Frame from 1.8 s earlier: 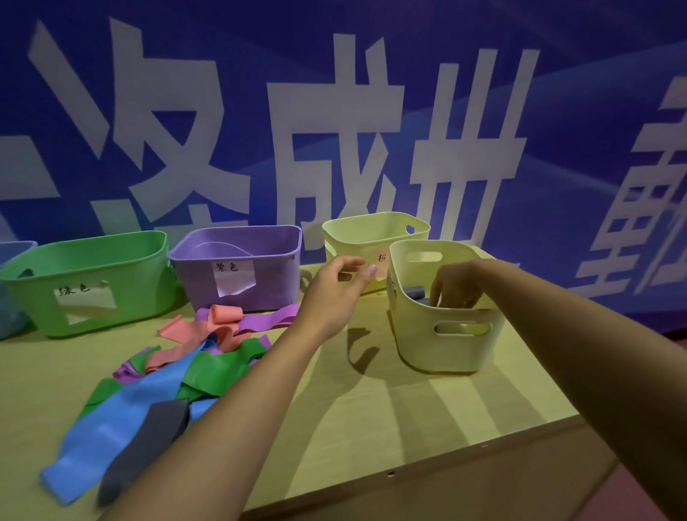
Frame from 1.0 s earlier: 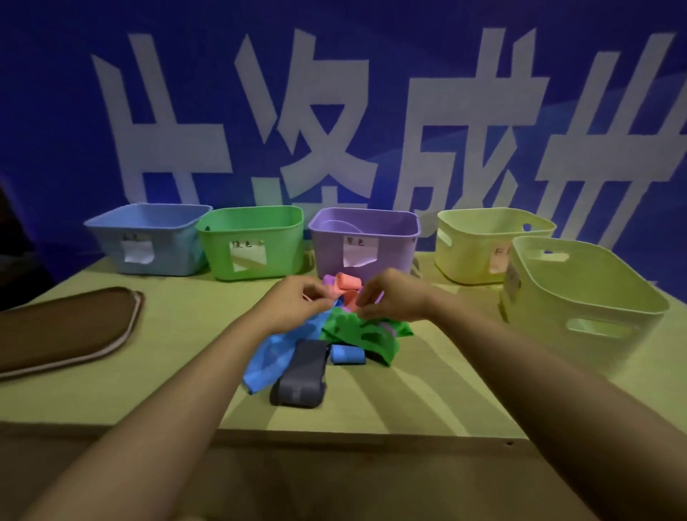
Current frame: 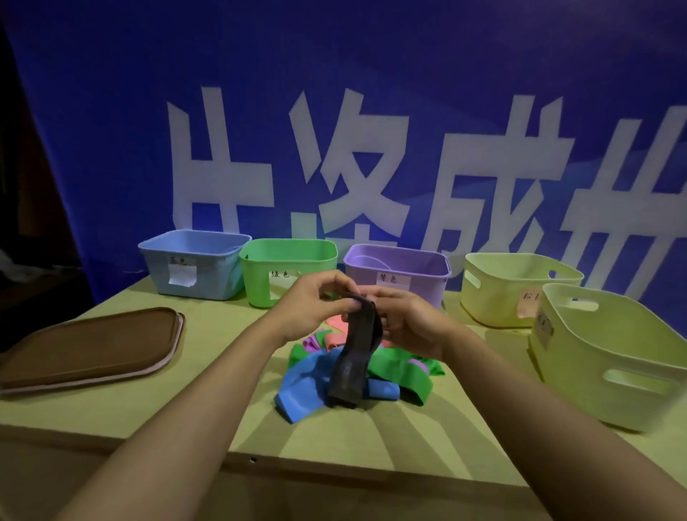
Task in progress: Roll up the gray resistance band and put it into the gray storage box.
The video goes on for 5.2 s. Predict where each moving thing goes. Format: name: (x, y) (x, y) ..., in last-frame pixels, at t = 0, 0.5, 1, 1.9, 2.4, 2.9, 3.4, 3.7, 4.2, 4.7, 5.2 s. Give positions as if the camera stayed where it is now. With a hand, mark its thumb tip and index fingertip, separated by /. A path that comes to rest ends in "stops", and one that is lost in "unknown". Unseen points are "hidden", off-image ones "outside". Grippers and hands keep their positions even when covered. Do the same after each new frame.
gray resistance band: (356, 349) (362, 301) (383, 317) (379, 347) (378, 275) (369, 303) (362, 372) (362, 364) (356, 368) stops
left hand: (356, 307)/(356, 297) (349, 231)/(366, 236) (389, 269)/(393, 267) (406, 279)/(388, 232) (375, 266)/(375, 265) (370, 278)/(375, 272) (364, 313)/(371, 317) (362, 315)/(362, 311) (355, 292)/(356, 291) (353, 300)/(353, 295) (352, 303)/(351, 297)
right hand: (367, 305)/(349, 294) (371, 221)/(364, 224) (389, 209)/(383, 219) (370, 224)/(377, 231) (382, 207)/(378, 201) (371, 241)/(366, 225) (361, 291)/(361, 282) (362, 292)/(362, 283) (360, 300)/(362, 292) (369, 291)/(367, 302) (367, 296)/(366, 303)

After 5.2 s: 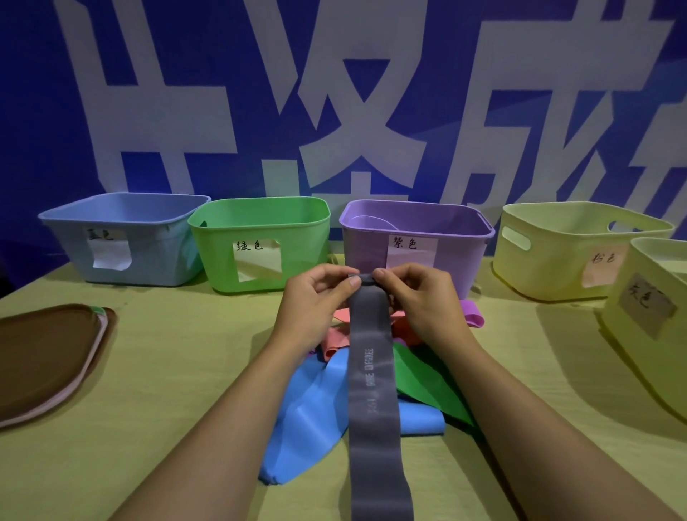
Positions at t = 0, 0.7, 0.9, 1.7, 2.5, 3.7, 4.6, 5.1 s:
gray resistance band: (374, 392) (373, 389) (372, 390) (373, 391) (370, 382) (379, 363) (382, 352) (385, 341)
left hand: (357, 283)/(356, 274) (361, 270)/(363, 278) (362, 274)/(361, 284) (367, 293)/(360, 279) (363, 285)/(364, 286) (364, 267)/(370, 273) (370, 289)/(365, 274) (372, 288)/(370, 272)
right hand: (379, 272)/(378, 282) (374, 285)/(375, 278) (374, 286)/(374, 277) (374, 281)/(372, 283) (384, 264)/(377, 285) (375, 275)/(369, 279) (370, 262)/(363, 292) (377, 268)/(366, 284)

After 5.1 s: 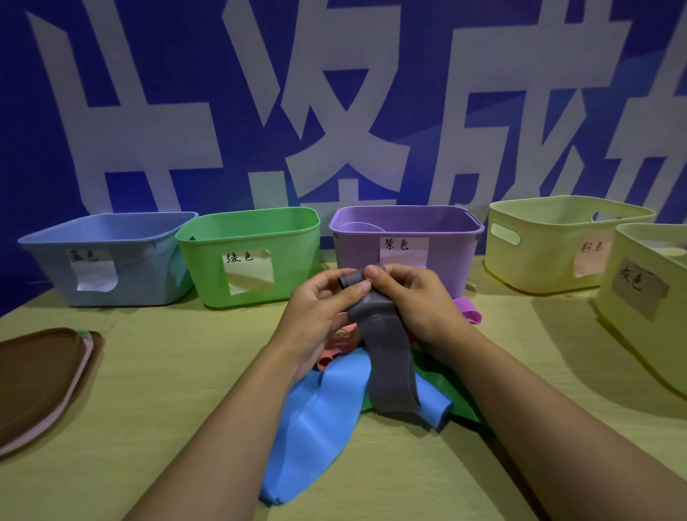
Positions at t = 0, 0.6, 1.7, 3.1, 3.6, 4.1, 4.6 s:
gray resistance band: (384, 342) (374, 331) (382, 322) (380, 315) (377, 313) (372, 300) (367, 295)
left hand: (367, 288)/(364, 274) (346, 254)/(359, 282) (363, 285)/(355, 274) (365, 278)/(364, 280) (364, 280)/(361, 271) (370, 292)/(362, 268) (357, 266)/(364, 293)
right hand: (371, 268)/(360, 286) (364, 279)/(353, 274) (370, 258)/(360, 292) (373, 256)/(359, 284) (371, 258)/(366, 295) (371, 268)/(365, 281) (367, 284)/(364, 272)

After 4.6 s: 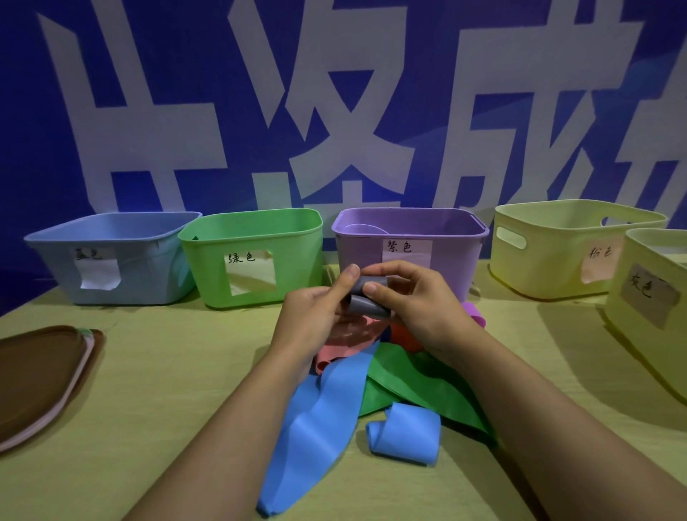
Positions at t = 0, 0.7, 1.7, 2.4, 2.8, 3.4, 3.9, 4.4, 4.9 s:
gray resistance band: (368, 298) (367, 297) (370, 271) (348, 282) (356, 273) (371, 269) (468, 219) outside outside
left hand: (358, 269)/(365, 295) (359, 285)/(361, 289) (347, 257)/(362, 274) (349, 271)/(358, 277) (360, 269)/(369, 272) (361, 278)/(371, 265) (429, 213)/(442, 235) (657, 167)/(636, 189) (684, 223)/(662, 230)
right hand: (368, 287)/(365, 274) (365, 283)/(369, 276) (365, 285)/(373, 262) (369, 260)/(366, 252) (370, 263)/(340, 282) (380, 275)/(363, 283) (456, 228)/(443, 229) outside outside

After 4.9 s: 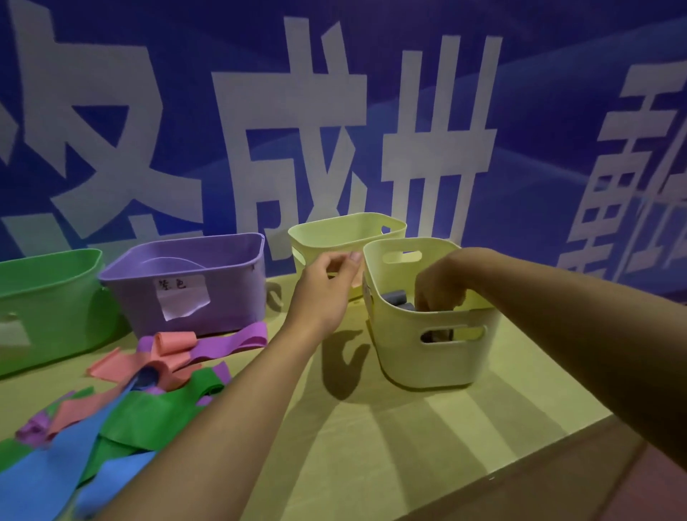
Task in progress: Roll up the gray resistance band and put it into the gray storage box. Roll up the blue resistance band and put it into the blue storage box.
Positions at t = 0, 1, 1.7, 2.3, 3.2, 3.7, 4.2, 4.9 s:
blue resistance band: (54, 467) (54, 467) (54, 467) outside outside outside outside outside
left hand: (353, 247)/(353, 251) (346, 260)/(345, 263) (143, 322)/(144, 325) (92, 465)/(81, 427) outside outside outside outside
right hand: (425, 326)/(425, 315) (420, 302)/(432, 289) (194, 326)/(213, 322) (138, 390)/(133, 361) (9, 418)/(44, 406) (27, 302)/(59, 299) (63, 310)/(80, 300) (4, 355)/outside

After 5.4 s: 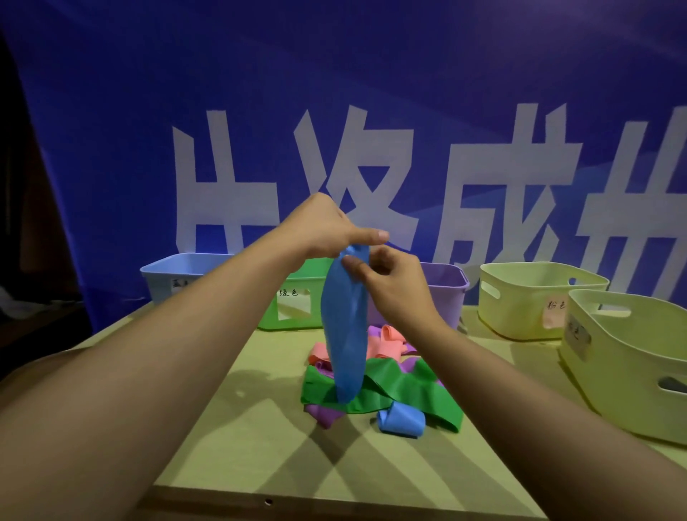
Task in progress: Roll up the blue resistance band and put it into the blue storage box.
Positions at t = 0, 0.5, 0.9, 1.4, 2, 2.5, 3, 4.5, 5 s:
blue resistance band: (346, 320) (367, 298) (383, 301) (377, 332) (378, 354) (378, 373) stops
left hand: (390, 231)/(348, 245) (376, 199)/(370, 198) (368, 183)/(364, 183) (364, 227)/(359, 228) (377, 272)/(375, 271) (376, 305)/(377, 297) (375, 315)/(375, 304) (369, 306)/(371, 304) (370, 313)/(371, 302)
right hand: (346, 256)/(353, 263) (355, 257)/(355, 255) (374, 345)/(373, 365) (368, 429)/(391, 375) (404, 303)/(404, 303) (379, 294)/(373, 302) (378, 304)/(374, 312) (382, 308)/(380, 306) (388, 295)/(378, 310)

